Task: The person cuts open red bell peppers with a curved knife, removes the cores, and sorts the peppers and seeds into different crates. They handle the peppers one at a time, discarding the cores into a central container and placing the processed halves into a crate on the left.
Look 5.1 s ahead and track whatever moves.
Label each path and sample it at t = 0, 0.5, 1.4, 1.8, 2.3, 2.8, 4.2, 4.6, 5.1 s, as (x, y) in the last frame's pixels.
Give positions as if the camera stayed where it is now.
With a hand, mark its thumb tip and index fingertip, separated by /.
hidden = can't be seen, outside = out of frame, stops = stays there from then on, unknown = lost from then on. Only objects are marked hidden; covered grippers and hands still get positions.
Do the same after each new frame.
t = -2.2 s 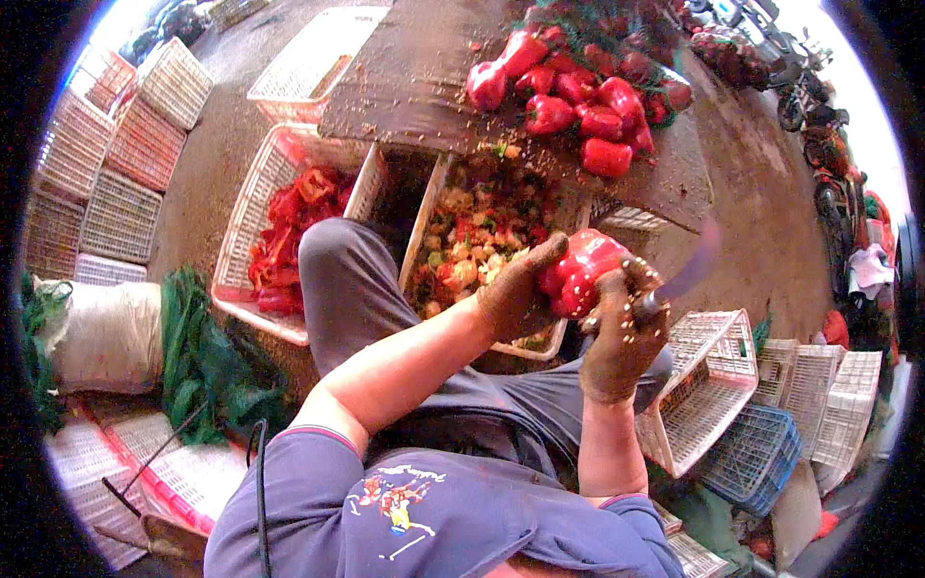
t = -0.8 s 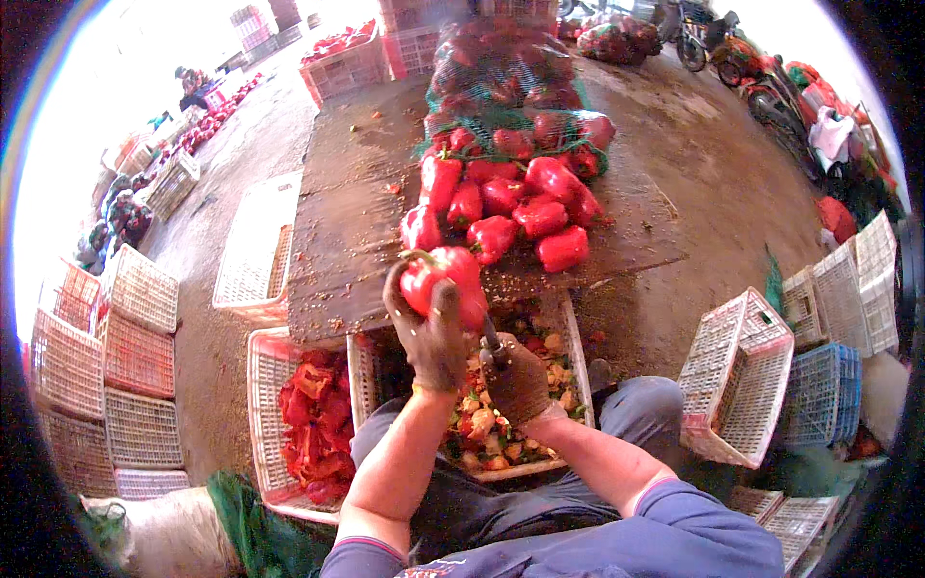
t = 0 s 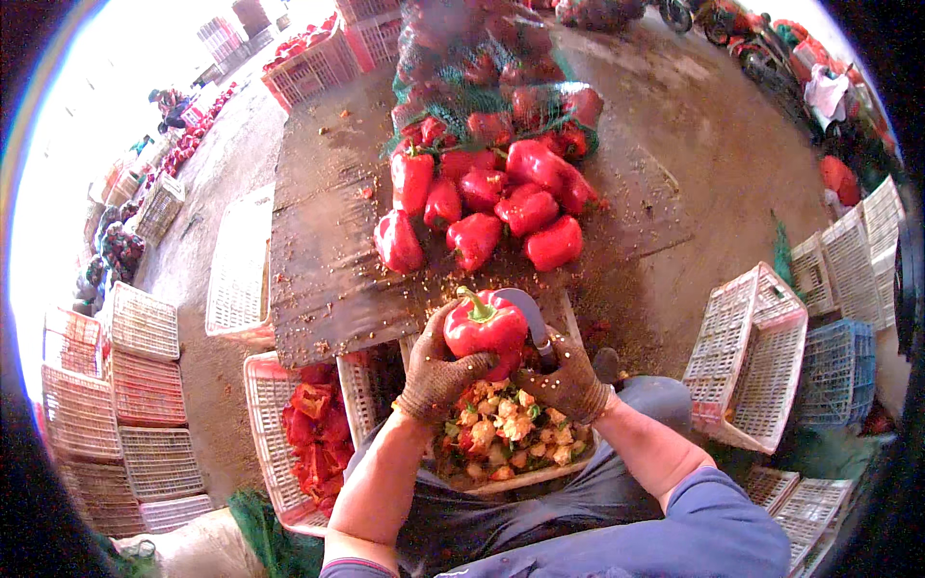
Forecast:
curved knife: (536, 324) (557, 341) (595, 308) (593, 300) (575, 309) (547, 338) (539, 346) (552, 340) (568, 323)
red bell pepper: (486, 329) (521, 363) (534, 357) (553, 364) (534, 366) (534, 358) (527, 366) (532, 372) (533, 352)
red bell pepper half: hidden hidden (497, 349) (498, 333) (382, 297) (374, 303) stops
pepper core with green stem: hidden hidden hidden hidden hidden hidden hidden (492, 364) (469, 327)
left hand: (498, 360)/(467, 298) (523, 397)/(510, 338) (510, 361)/(507, 314) (504, 339)/(498, 306) (382, 287)/(351, 279) (528, 342)/(530, 346) (548, 361)/(549, 352) (502, 357)/(520, 346) (498, 346)/(486, 318)
right hand: (514, 376)/(515, 331) (538, 399)/(532, 335) (567, 381)/(549, 340) (568, 373)/(539, 336) (549, 380)/(528, 340) (532, 384)/(537, 328) (526, 398)/(526, 356) (536, 404)/(530, 369) (533, 385)/(527, 353)

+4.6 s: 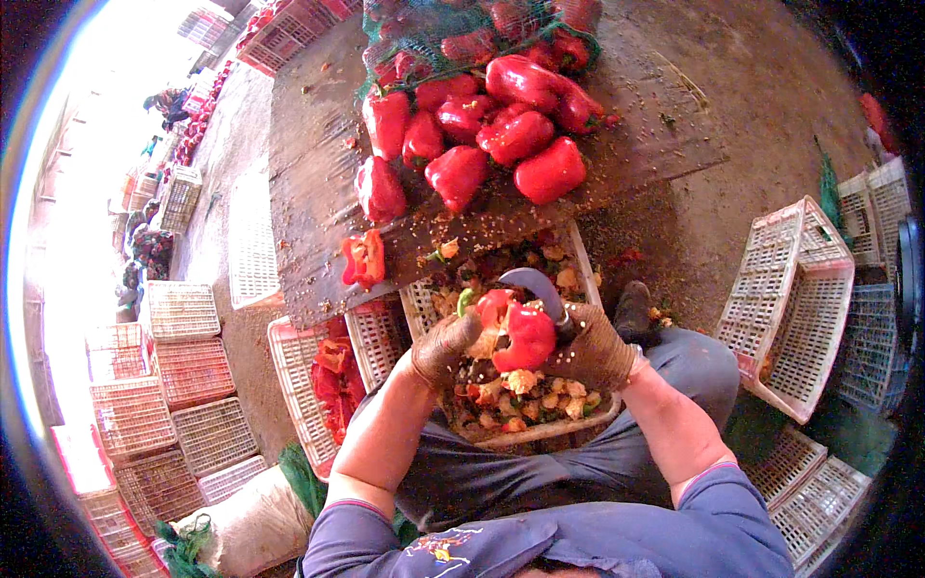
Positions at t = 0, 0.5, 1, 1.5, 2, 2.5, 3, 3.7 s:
curved knife: (546, 292) (565, 271) (562, 268) (598, 248) (621, 225) (571, 245) (587, 257) (592, 292)
red bell pepper: (520, 331) (525, 306) (524, 304) (551, 301) (589, 292) (538, 295) (549, 288) (556, 328)
pepper core with green stem: (471, 324) (447, 281) (466, 272) (474, 288) hidden hidden hidden hidden
left hand: (472, 321)/(513, 297) (479, 303)/(467, 270) (476, 274)/(483, 272) (456, 256)/(461, 249) (476, 265)/(485, 267) (523, 336)/(528, 317) (542, 332)/(547, 316) (548, 393)/(550, 388)
right hand: (525, 368)/(521, 327) (523, 345)/(520, 306) (519, 341)/(525, 316) (543, 319)/(538, 296) (621, 307)/(574, 273) (534, 307)/(523, 289) (551, 315)/(551, 311) (554, 366)/(545, 339)

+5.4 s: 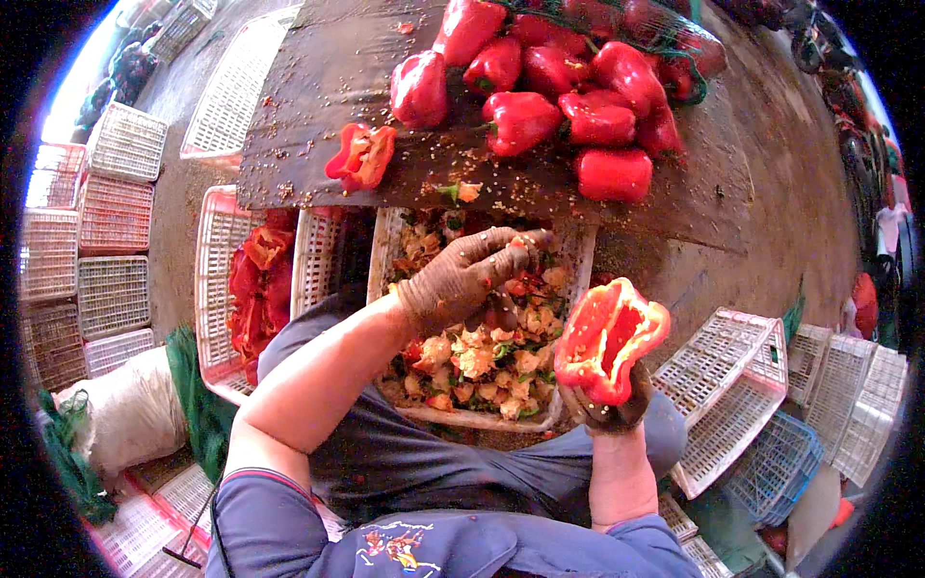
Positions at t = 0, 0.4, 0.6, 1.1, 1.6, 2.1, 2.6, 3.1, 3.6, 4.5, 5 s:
curved knife: hidden hidden hidden (602, 322) (553, 300) (502, 310) (553, 297) (621, 291) (565, 296) (575, 319) (660, 293)
red bell pepper: (610, 338) (611, 327) (592, 320) (248, 311) hidden hidden hidden hidden hidden hidden hidden
red bell pepper half: (361, 156) (361, 156) (361, 156) (361, 156) (368, 152) (424, 165) (437, 175) (576, 328) (530, 333) (541, 358) (608, 340)
left hand: (522, 247)/(532, 255) (554, 389)/(559, 381) (553, 384)/(566, 374) (245, 344)/(238, 325) (367, 127)/(357, 133) (442, 169)/(415, 165) (443, 192)/(436, 177) (551, 371)/(559, 293) (548, 322)/(542, 319) (550, 359)/(546, 329) (552, 329)/(559, 263)
right hand: (640, 330)/(608, 323) (632, 353)/(589, 315) (615, 338)/(568, 308) (548, 364)/(525, 347) (506, 344)/(498, 331) (482, 370)/(484, 355) (511, 352)/(511, 335) (555, 349)/(558, 298) (503, 366)/(520, 312) (522, 391)/(539, 310) (605, 379)/(578, 297)

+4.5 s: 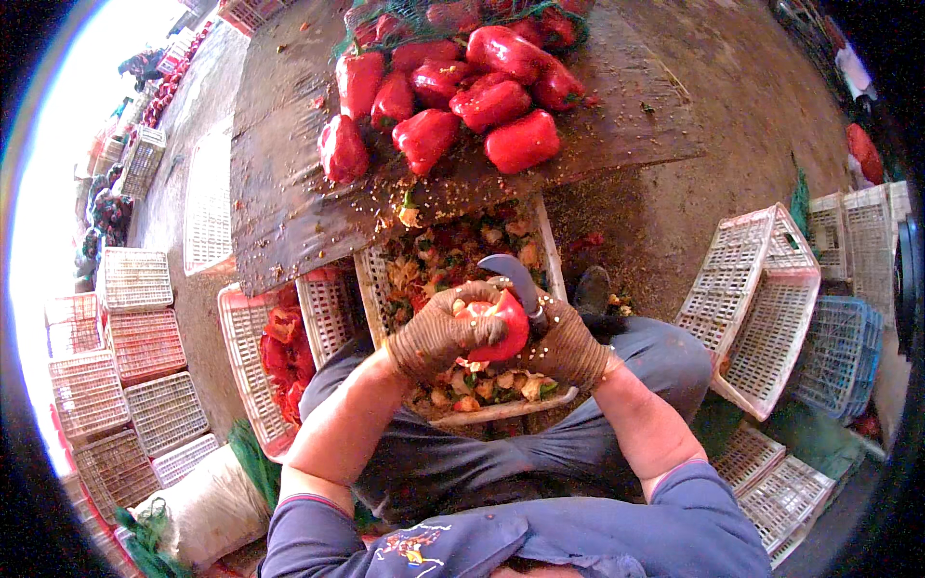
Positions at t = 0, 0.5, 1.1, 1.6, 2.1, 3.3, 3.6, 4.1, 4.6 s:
curved knife: (522, 283) (581, 226) (558, 249) (539, 268) (523, 263) (491, 273) (480, 259) (466, 278) (533, 249)
red bell pepper half: (496, 327) (542, 288) (540, 285) (239, 378) hidden hidden hidden hidden hidden
red bell pepper: (343, 149) (343, 149) (343, 149) (343, 149) (343, 149) (451, 272) (443, 246) (367, 223) (492, 271)
left hand: (506, 325)/(505, 302) (487, 297)/(479, 240) (527, 349)/(540, 296) (269, 381)/(249, 364) (286, 316)/(273, 302) (481, 309)/(436, 237) (476, 274)/(410, 224) (337, 206)/(349, 188) (507, 322)/(463, 228)
right hand: (494, 362)/(491, 288) (546, 322)/(520, 263) (523, 296)/(505, 268) (517, 319)/(502, 293) (495, 314)/(488, 306) (481, 320)/(484, 304) (480, 293)/(481, 274) (458, 321)/(462, 307) (481, 328)/(487, 275)

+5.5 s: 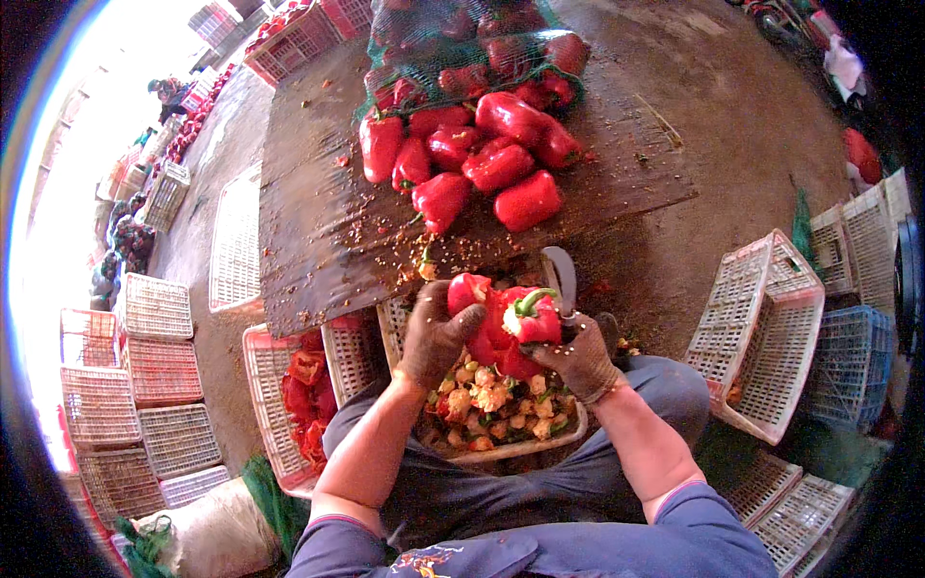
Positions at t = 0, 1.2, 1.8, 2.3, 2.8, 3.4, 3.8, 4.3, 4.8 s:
curved knife: (565, 282) (535, 332) (550, 284) (578, 285) (585, 282) (546, 316) (555, 312) (541, 316) (508, 342)
red bell pepper: (506, 321) (487, 366) (485, 334) (513, 340) (501, 328) (397, 354) (338, 452) hidden hidden
left hand: (481, 310)/(463, 290) (493, 392)/(509, 385) (417, 300)/(392, 267) (504, 358)/(509, 345) (469, 327)/(479, 319) (383, 359)/(378, 356) (336, 451)/(315, 450) (353, 209)/(323, 190) (399, 140)/(377, 125)
right hand: (522, 356)/(527, 322) (509, 383)/(504, 341) (510, 341)/(513, 319) (530, 360)/(531, 330) (540, 358)/(544, 333) (513, 370)/(511, 331) (523, 369)/(520, 336) (512, 369)/(515, 355) (498, 383)/(503, 370)

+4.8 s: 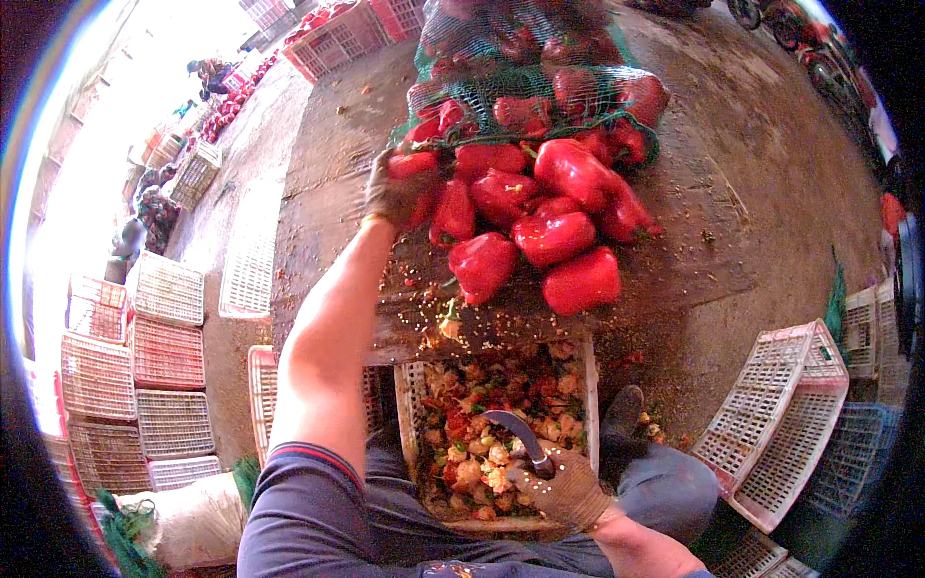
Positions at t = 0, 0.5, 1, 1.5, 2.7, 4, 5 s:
curved knife: (525, 435) (519, 434) (526, 404) (471, 421) (592, 434) (631, 378) (578, 424)
long red bell pepper: (413, 181) (423, 407) (485, 415) (367, 359) (524, 461) (527, 443) (533, 460)
left hand: (426, 172)/(403, 149) (454, 440)/(396, 358) (515, 434)/(440, 379) (331, 341)/(355, 302) (510, 479)/(518, 458) (496, 472)/(509, 400) (490, 471)/(515, 459)
right hand: (507, 479)/(515, 462) (502, 477)/(513, 463) (511, 440)/(517, 428) (470, 451)/(481, 448) (543, 499)/(550, 457) (579, 440)/(571, 414) (538, 494)/(544, 468)

